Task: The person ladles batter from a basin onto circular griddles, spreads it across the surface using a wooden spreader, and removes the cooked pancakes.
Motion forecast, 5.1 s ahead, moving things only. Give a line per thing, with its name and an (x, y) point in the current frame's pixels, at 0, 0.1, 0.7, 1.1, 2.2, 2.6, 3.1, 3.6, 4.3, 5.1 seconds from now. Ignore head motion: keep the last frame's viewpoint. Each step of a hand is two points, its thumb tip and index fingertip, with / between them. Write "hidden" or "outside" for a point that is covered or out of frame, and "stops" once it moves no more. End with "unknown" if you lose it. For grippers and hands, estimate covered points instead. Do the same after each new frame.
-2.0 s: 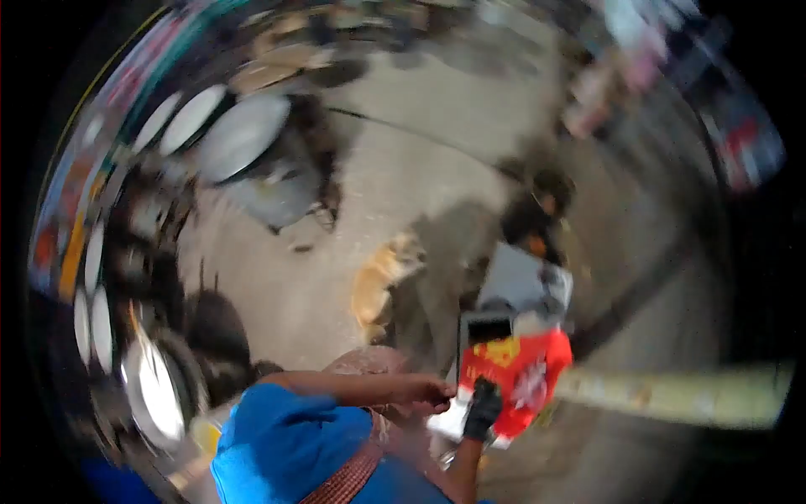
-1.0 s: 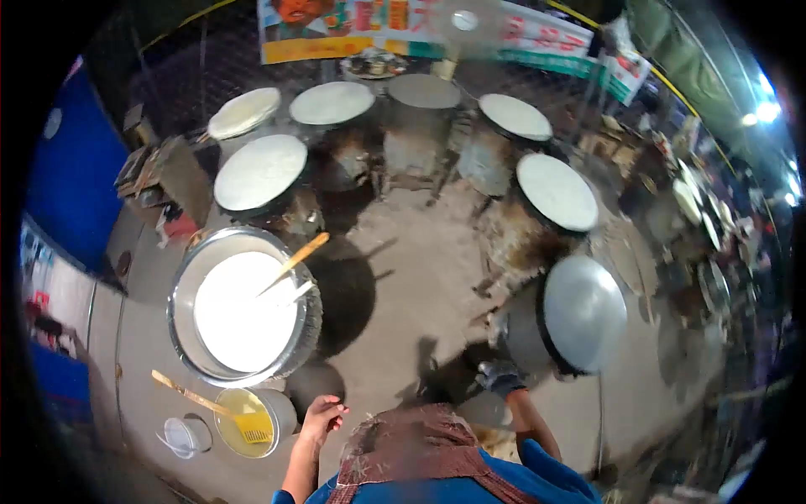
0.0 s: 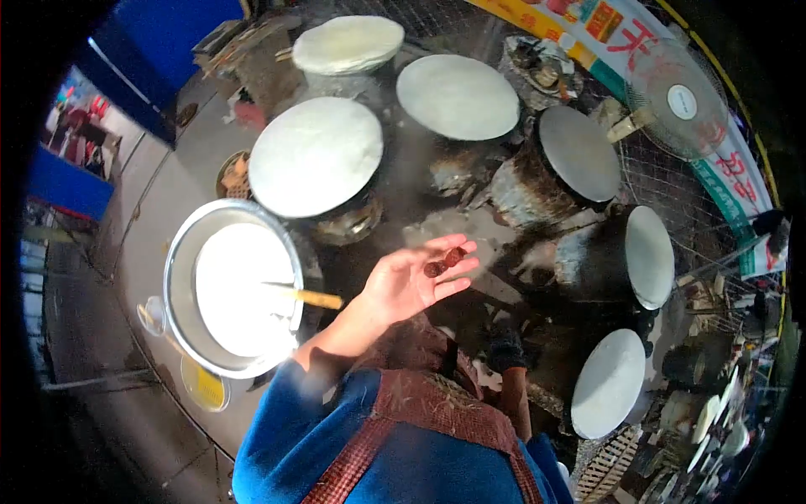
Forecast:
dark red dates: (445, 262) (475, 228) (644, 212) hidden hidden hidden hidden hidden hidden hidden
large thin round pancake: (649, 257) (649, 257) (649, 257) (649, 257) (649, 257) (640, 261) (677, 227) (692, 191) (652, 183) (420, 55)
left hand: (427, 248)/(464, 238) (444, 191)/(492, 202) (629, 163)/(649, 199) (739, 233)/(746, 286) (629, 167)/(628, 175) (632, 168)/(632, 177) (628, 159)/(630, 168) (611, 148)/(613, 156) (525, 172)/(533, 174) (324, 251)/(329, 241)

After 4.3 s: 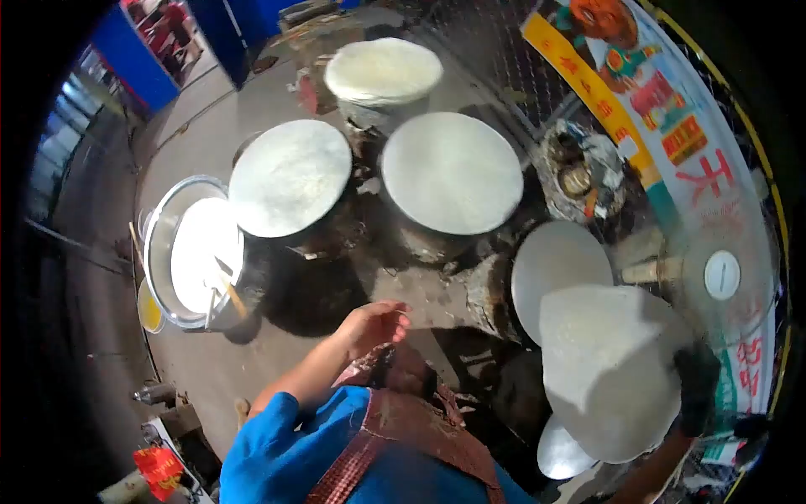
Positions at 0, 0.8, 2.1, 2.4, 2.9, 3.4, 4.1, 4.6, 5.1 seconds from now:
large thin round pancake: (613, 370) (424, 118) (397, 69) stops
metal ladle with white handle: (210, 300) (210, 300) (210, 300) (210, 300) (209, 304) (197, 294) (189, 301) (153, 292) (57, 227)
long wooden spreader: (229, 289) (229, 289) (229, 289) (229, 289) (231, 277) (200, 249) (195, 279) (180, 275) (104, 189)
left hand: (392, 306)/(408, 312) (204, 283)/(212, 278) (206, 295)/(232, 287) (202, 323)/(196, 329) (202, 313)/(213, 312) (196, 302)/(198, 301) (186, 311)/(189, 311) (143, 293)/(145, 294) (56, 269)/(58, 255)
right hand: (698, 356)/(699, 356) (401, 26)/(406, 24) (338, 123)/(336, 116) (243, 280)/(242, 271) (239, 293)/(244, 293) (222, 267)/(224, 252) (201, 281)/(207, 270) (187, 296)/(196, 283) (114, 240)/(116, 225)

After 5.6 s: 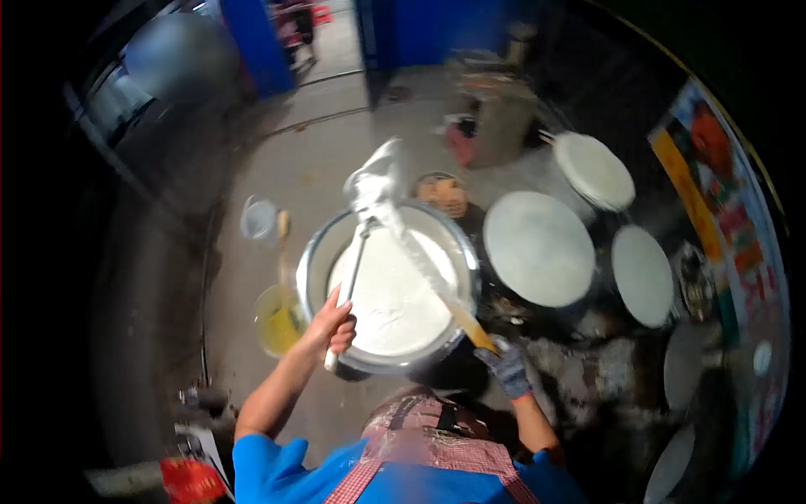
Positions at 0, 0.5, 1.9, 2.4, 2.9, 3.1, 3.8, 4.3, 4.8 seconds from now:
metal ladle with white handle: (356, 262) (548, 283) (706, 457) (692, 419) (700, 412) (700, 410) (694, 406) stops
long wooden spreader: (438, 285) (571, 341) (664, 487) (673, 492) (687, 461) (677, 470) (688, 480) (685, 459) (684, 463)
left hand: (349, 303)/(351, 298) (534, 322)/(539, 313) (699, 448)/(708, 449) (688, 414)/(695, 412) (698, 415)/(700, 409) (697, 416)/(699, 409) (693, 420)/(694, 410) stops
right hand: (477, 350)/(481, 341) (569, 410)/(571, 405) (645, 491)/(645, 496) (664, 487)/(659, 490) (668, 474)/(666, 475) (659, 481)/(658, 482) (666, 495)/(668, 492) (666, 485)/(665, 483) (666, 493)/(669, 490)

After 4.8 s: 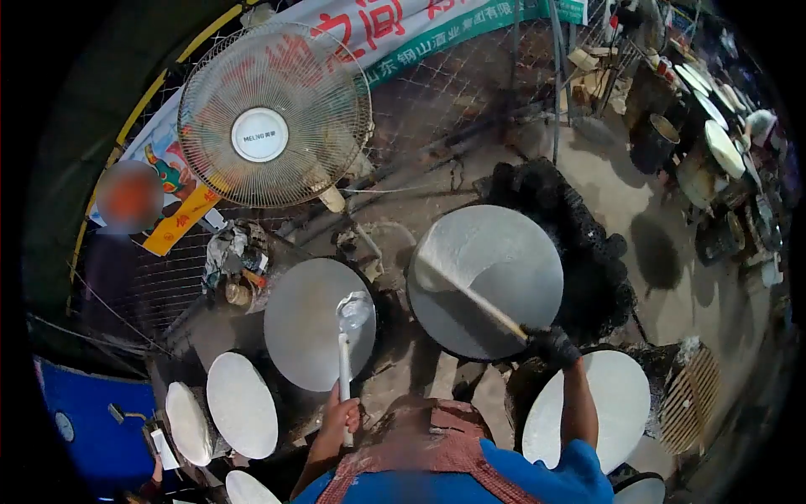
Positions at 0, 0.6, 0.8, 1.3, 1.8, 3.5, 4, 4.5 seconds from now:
metal ladle with white handle: (345, 357) (332, 367) (332, 370) (318, 385) (306, 393) (346, 387) (326, 389) (332, 387)
long wooden spreader: (474, 297) (474, 251) (465, 310) (492, 350) (448, 360) (548, 286) (541, 324) (525, 316)
left hand: (357, 403)/(345, 378) (350, 416)/(339, 396) (349, 416)/(341, 400) (331, 430)/(324, 408) (304, 439)/(301, 412) (333, 429)/(343, 409) (320, 431)/(325, 410) (327, 419)/(335, 404)
right hand: (529, 334)/(525, 323) (524, 293)/(520, 288) (538, 329)/(533, 323) (537, 359)/(536, 346) (458, 407)/(464, 395) (538, 334)/(546, 331) (496, 375)/(498, 372) (523, 354)/(530, 351)

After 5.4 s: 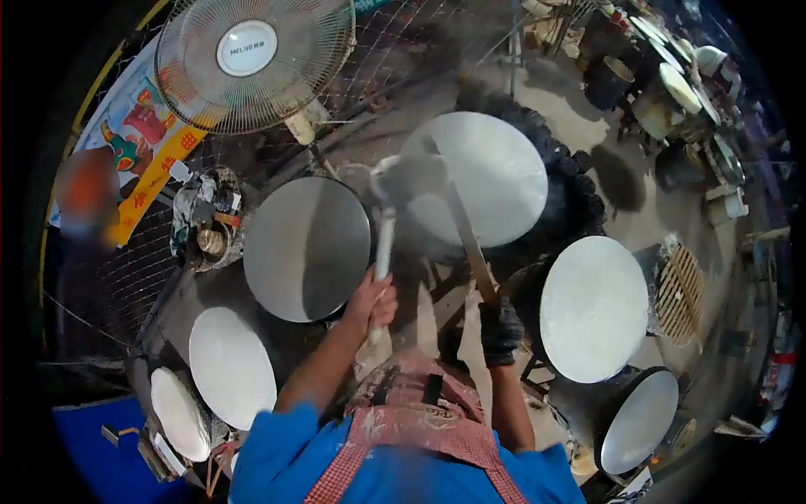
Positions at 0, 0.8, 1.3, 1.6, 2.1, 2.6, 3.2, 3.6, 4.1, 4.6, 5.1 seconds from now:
metal ladle with white handle: (384, 239) (377, 313) (471, 281) (465, 290) (384, 361) (384, 368) (383, 372) (376, 377) (362, 405) outside outside
long wooden spreader: (462, 224) (520, 279) (504, 302) (528, 307) (515, 310) (476, 309) (586, 319) (625, 317) (549, 264) (365, 366) (335, 500)
left hand: (388, 277)/(388, 266) (374, 341)/(385, 334) (486, 305)/(477, 301) (466, 305)/(470, 302) (378, 391)/(391, 381) (373, 395)/(389, 388) (370, 398)/(386, 393) (366, 405)/(381, 398) (362, 435)/(374, 423) outside outside
right hand: (485, 303)/(495, 291) (511, 350)/(522, 347) (519, 375)/(531, 356) (528, 383)/(544, 365) (509, 374)/(521, 361) (484, 370)/(487, 358) (534, 379)/(534, 378) (558, 370)/(561, 366) (523, 356)/(525, 348) (450, 394)/(443, 377) (380, 494)/(375, 489)

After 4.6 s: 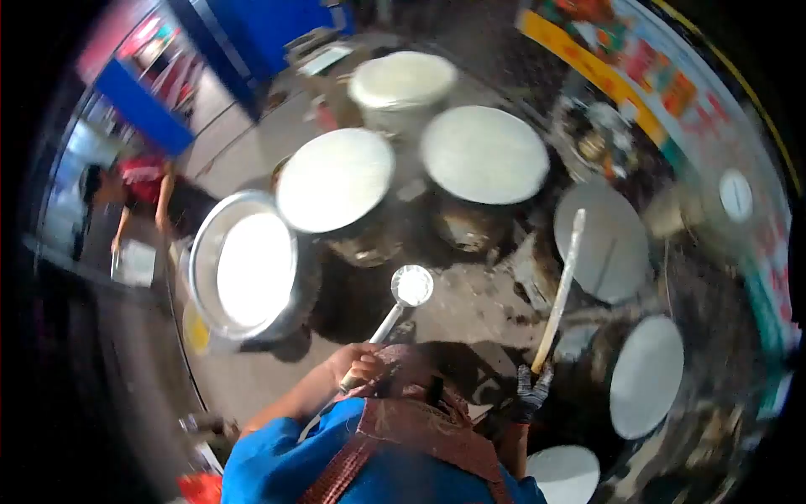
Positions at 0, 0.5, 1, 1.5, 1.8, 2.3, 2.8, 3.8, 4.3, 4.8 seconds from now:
metal ladle with white handle: (389, 320) (258, 305) (261, 283) (399, 269) (545, 222) (598, 210) (572, 190) (503, 443) (497, 405) (492, 345)
long wooden spreader: (560, 292) (357, 238) (350, 231) (518, 310) (567, 363) (566, 369) (576, 344) outside (532, 485) (546, 400)
left hand: (375, 347)/(390, 345) (259, 326)/(256, 333) (253, 307)/(245, 315) (378, 286)/(391, 287) (528, 241)/(521, 239) (588, 228)/(585, 223) (550, 197)/(559, 203) (480, 431)/(482, 445) (471, 399)/(471, 407) (466, 343)/(464, 348)
right hand: (529, 369)/(545, 361) (376, 292)/(381, 287) (353, 296)/(371, 291) (483, 386)/(488, 383) (507, 410)/(503, 414) (498, 394)/(497, 397) (508, 372)/(511, 374) outside (457, 482)/(460, 484) (469, 439)/(472, 438)

